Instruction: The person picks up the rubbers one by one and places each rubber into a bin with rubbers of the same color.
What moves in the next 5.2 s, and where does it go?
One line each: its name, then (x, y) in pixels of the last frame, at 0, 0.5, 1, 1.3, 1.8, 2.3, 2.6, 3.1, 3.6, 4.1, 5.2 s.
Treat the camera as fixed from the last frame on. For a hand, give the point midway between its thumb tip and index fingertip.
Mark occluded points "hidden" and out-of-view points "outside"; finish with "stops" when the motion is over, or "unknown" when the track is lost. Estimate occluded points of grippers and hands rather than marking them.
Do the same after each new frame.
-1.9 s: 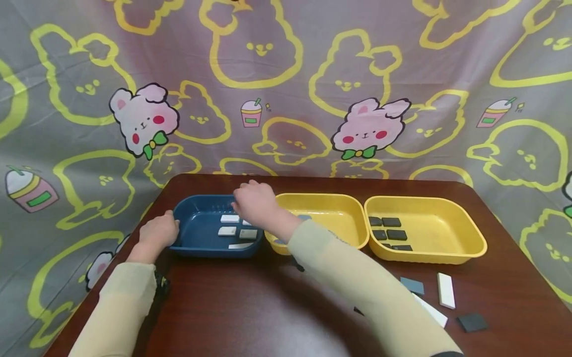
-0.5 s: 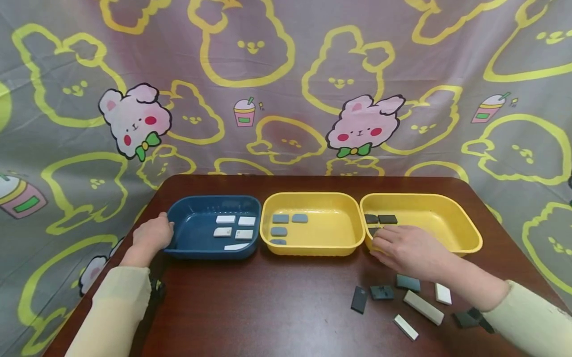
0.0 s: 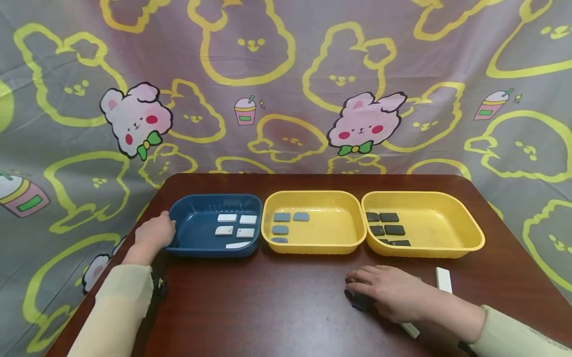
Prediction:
black rubber: (359, 300) (357, 300) (356, 291) (367, 263) (393, 218) (414, 196) (417, 200) (412, 214) stops
left hand: (167, 220) (167, 220) (167, 220) (170, 219) (215, 189) (309, 197) (351, 211) (378, 248) (379, 241) (378, 241) (316, 231)
right hand: (359, 295) (357, 299) (358, 286) (367, 265) (392, 224) (416, 203) (418, 206) (417, 217) (416, 219) (415, 217) (403, 282)

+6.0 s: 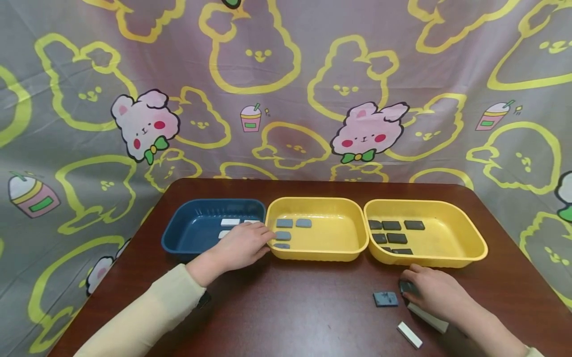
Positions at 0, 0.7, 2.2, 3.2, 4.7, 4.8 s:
blue-gray rubber: (409, 288) (409, 287) (339, 220) hidden (303, 234) (303, 234)
right hand: (402, 294) (402, 293) (334, 225) (298, 232) (375, 248) (383, 257)

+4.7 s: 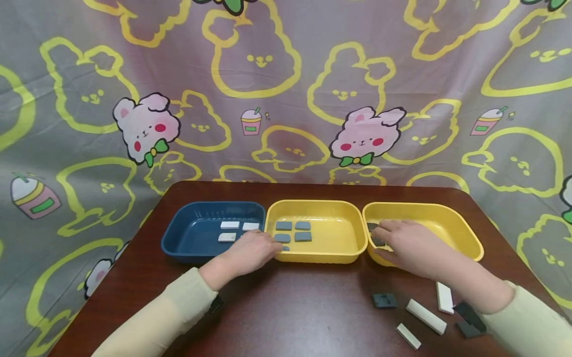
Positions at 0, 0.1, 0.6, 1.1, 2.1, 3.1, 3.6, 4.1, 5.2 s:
blue-gray rubber with dark marks: (384, 300) (384, 300) (384, 300) (385, 300) (381, 298) (341, 230) (308, 237) (305, 246) (305, 248)
right hand: (374, 249) (381, 258) (382, 298) (385, 309) (384, 304) (344, 238) (312, 242) stops

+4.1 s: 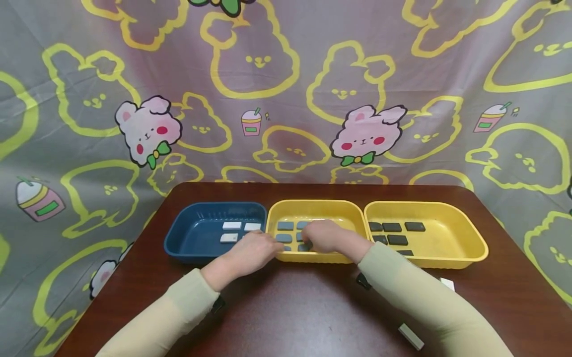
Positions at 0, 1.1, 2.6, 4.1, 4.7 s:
white rubber: (448, 286) (448, 286) (448, 286) (443, 292) (434, 288)
right hand: (313, 246) (314, 246) (426, 274) (443, 296) (437, 296)

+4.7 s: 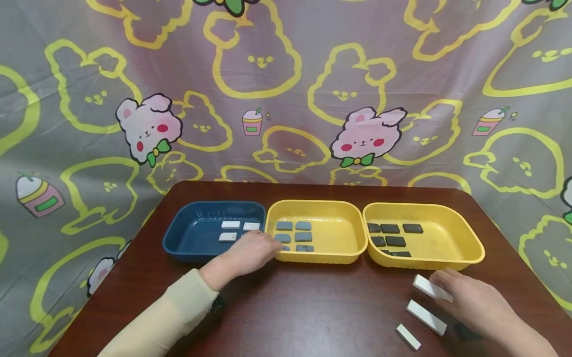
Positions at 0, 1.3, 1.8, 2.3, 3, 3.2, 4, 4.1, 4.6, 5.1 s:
white rubber: (432, 289) (321, 224) (283, 223) (232, 235) (213, 248) (216, 249) (215, 249) (214, 248) (214, 248) (206, 249)
left hand: (279, 256) (183, 215) (171, 230) stops
right hand: (434, 297) (323, 231) (284, 229) (238, 238) (219, 249) (222, 248) (224, 248) (223, 249) (218, 248) (212, 250)

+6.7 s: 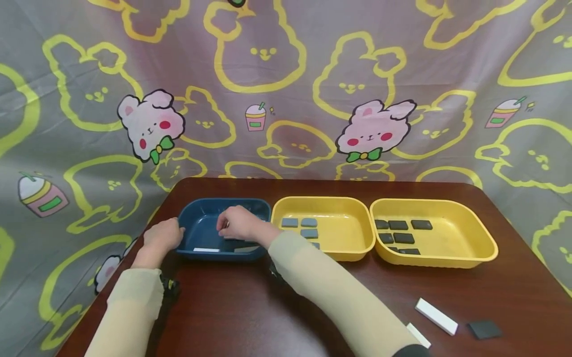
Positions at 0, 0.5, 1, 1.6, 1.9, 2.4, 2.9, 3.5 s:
right hand: (218, 233) (257, 202) (325, 197) (401, 259) (429, 295) (435, 312) (434, 314) (436, 318)

